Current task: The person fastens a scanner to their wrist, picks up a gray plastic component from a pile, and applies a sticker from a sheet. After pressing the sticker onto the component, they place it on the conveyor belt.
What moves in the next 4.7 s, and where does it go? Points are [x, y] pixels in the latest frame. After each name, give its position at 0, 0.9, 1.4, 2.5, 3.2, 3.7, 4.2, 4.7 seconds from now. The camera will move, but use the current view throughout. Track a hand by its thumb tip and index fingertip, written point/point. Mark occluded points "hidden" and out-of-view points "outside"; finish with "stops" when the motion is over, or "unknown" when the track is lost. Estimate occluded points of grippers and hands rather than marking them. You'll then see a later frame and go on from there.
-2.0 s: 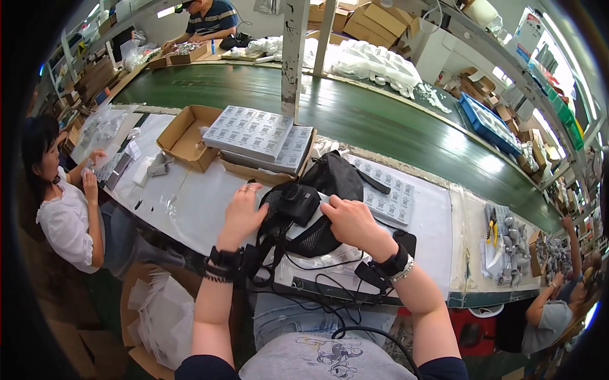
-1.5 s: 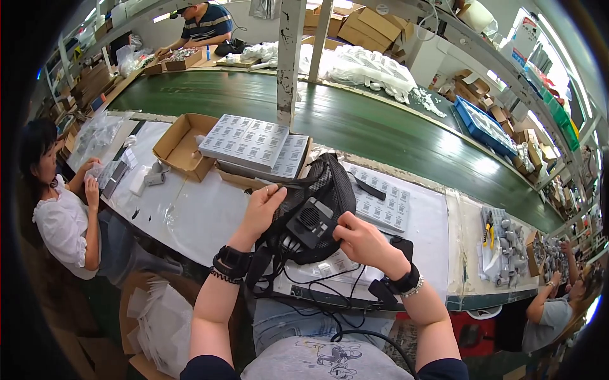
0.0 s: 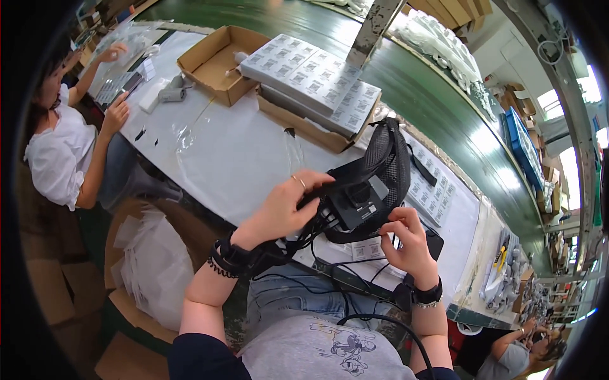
black mesh bag: [366, 185] [354, 184] [347, 181] [361, 170] [346, 175] [248, 158] [58, 141] hidden
left hand: [318, 200]/[322, 185] [372, 126]/[365, 135] [385, 122]/[373, 113] [358, 173]/[341, 168] [334, 172]/[332, 175] [143, 143]/[165, 112] unknown
right hand: [386, 233]/[383, 229] [392, 129]/[395, 124] [383, 157]/[388, 154] [320, 226]/[327, 226] [479, 286]/[490, 271] [517, 315]/[522, 302] [382, 307]/[382, 277] [266, 328]/[256, 311]

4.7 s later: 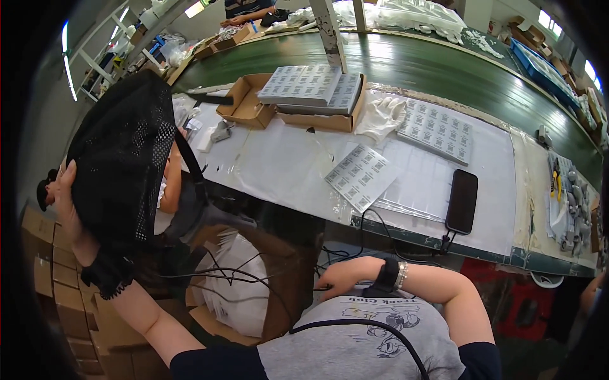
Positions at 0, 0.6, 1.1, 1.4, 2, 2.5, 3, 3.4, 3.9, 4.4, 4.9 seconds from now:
black mesh bag: [122, 161] [266, 177] [314, 164] [327, 159] [326, 158] [332, 152] stops
black smartphone: [462, 201] [462, 201] [462, 201] [462, 201] [462, 201] [463, 199] [463, 201] [466, 200] [522, 169] hidden hidden
partly used QR sticker sheet: [361, 177] [361, 177] [365, 166] [385, 170] [414, 177] stops
left hand: [82, 181]/[73, 158] [233, 183]/[243, 179] [297, 164]/[300, 167] [316, 155]/[306, 162] [314, 165]/[306, 156] [393, 201]/[400, 186] [395, 212]/[404, 200] [396, 217]/[401, 205] [386, 225]/[388, 215] [382, 208]/[383, 201] [382, 205]/[382, 196]
right hand: [321, 295]/[314, 284] [407, 266]/[401, 248] [361, 211]/[349, 190] [385, 206]/[371, 192] [430, 226]/[428, 197] [442, 231]/[468, 205] [446, 227]/[482, 201] [455, 228]/[487, 197] [513, 207]/[551, 166] unknown

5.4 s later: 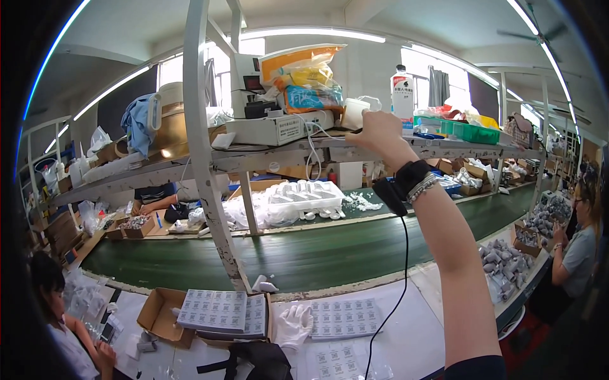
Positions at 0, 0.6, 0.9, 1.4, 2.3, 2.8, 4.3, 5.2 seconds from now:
black smartphone: [344, 131] [371, 131] [371, 131] hidden hidden hidden hidden hidden
gray plastic component: hidden hidden hidden hidden [499, 292] [492, 288] outside outside
white cloth: hidden hidden hidden [477, 292] [477, 292] [479, 306] [450, 336] [450, 336]
left hand: outside outside outside outside outside outside outside/[383, 375] outside
right hand: [352, 139]/[369, 126] [337, 132]/[336, 127] [332, 137]/[331, 124] [398, 248]/[397, 225] [493, 299]/[505, 286] [486, 299]/[504, 281] outside/[423, 345] outside/[393, 371]

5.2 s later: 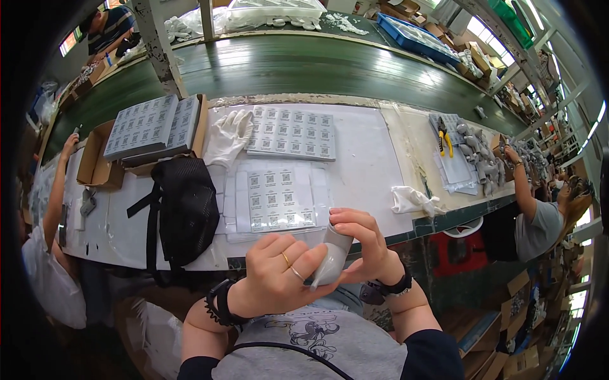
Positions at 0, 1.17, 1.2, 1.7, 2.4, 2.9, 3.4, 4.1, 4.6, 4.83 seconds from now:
gray plastic component: [331, 255] [337, 232] [336, 232] [326, 252] [307, 245] [212, 249] [93, 239] [124, 193] [202, 189] [203, 187]
gray plastic component: [481, 112] [481, 112] [481, 112] [481, 112] [481, 112] [481, 112] [481, 112] [481, 112] [403, 84] [394, 83]
white cloth: [415, 200] [415, 200] [415, 200] [415, 200] [415, 200] [415, 200] [404, 200] [398, 179] stops
left hand: [335, 274]/[323, 250] [320, 244]/[310, 200] [319, 241]/[307, 194] [317, 281]/[321, 216] [311, 257]/[322, 233] [178, 254]/[236, 244] [94, 238]/[99, 228] [116, 200]/[125, 187] [195, 195]/[201, 181] [194, 196]/[201, 184]
right hand: [322, 268]/[339, 223] [327, 269]/[360, 198] [327, 269]/[360, 198] [319, 293]/[344, 206] [300, 276]/[304, 213] [331, 245]/[344, 188] [420, 211]/[425, 198] [423, 162]/[430, 143] [409, 97]/[412, 88] [393, 90]/[398, 82]

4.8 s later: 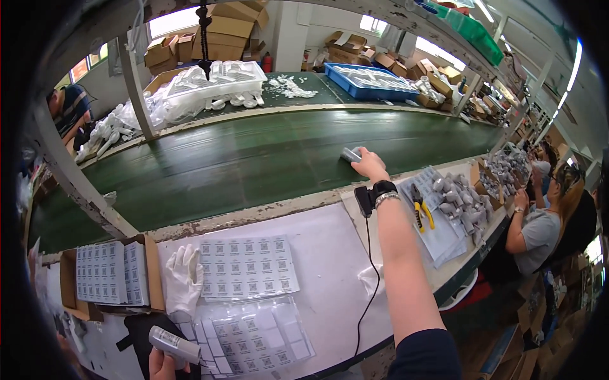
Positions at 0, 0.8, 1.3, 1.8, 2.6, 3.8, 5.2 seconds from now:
gray plastic component: [174, 346] [178, 348] [178, 360] [187, 370] [216, 374] [228, 228] [157, 315]
gray plastic component: [352, 155] [327, 163] [332, 217] [341, 273] [374, 344] [418, 379] hidden
left hand: [169, 359]/[171, 340] [175, 358]/[177, 340] [168, 370]/[172, 351] outside/[181, 361] outside/[212, 366] [227, 224]/[229, 229] [347, 360]/[351, 336]
right hand: [352, 164]/[357, 151] [351, 158]/[344, 161] [372, 195]/[347, 200] [382, 227]/[352, 232] [373, 282]/[346, 254] [360, 317]/[371, 272] [349, 377]/[352, 318]

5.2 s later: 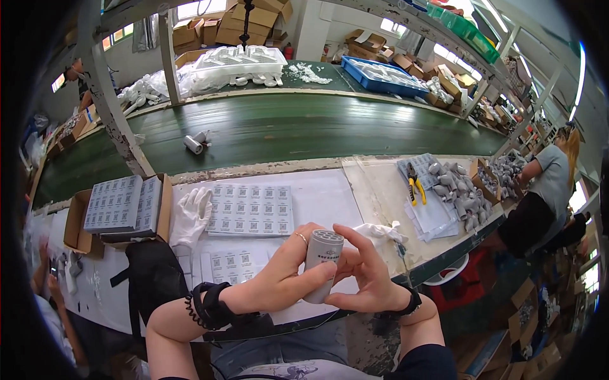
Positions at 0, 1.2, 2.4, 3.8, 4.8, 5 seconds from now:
gray plastic component: [322, 263] [318, 299] [319, 268] [458, 248] [435, 250] [432, 246]
left hand: [328, 269]/[334, 249] [321, 304]/[336, 299] [324, 259]/[333, 267] [229, 374]/[308, 356] outside outside/[262, 378]
right hand: [329, 299]/[336, 226] [355, 295]/[349, 275] [341, 284]/[347, 239] [470, 254]/[460, 247] [441, 253]/[449, 251] [437, 249]/[446, 248]

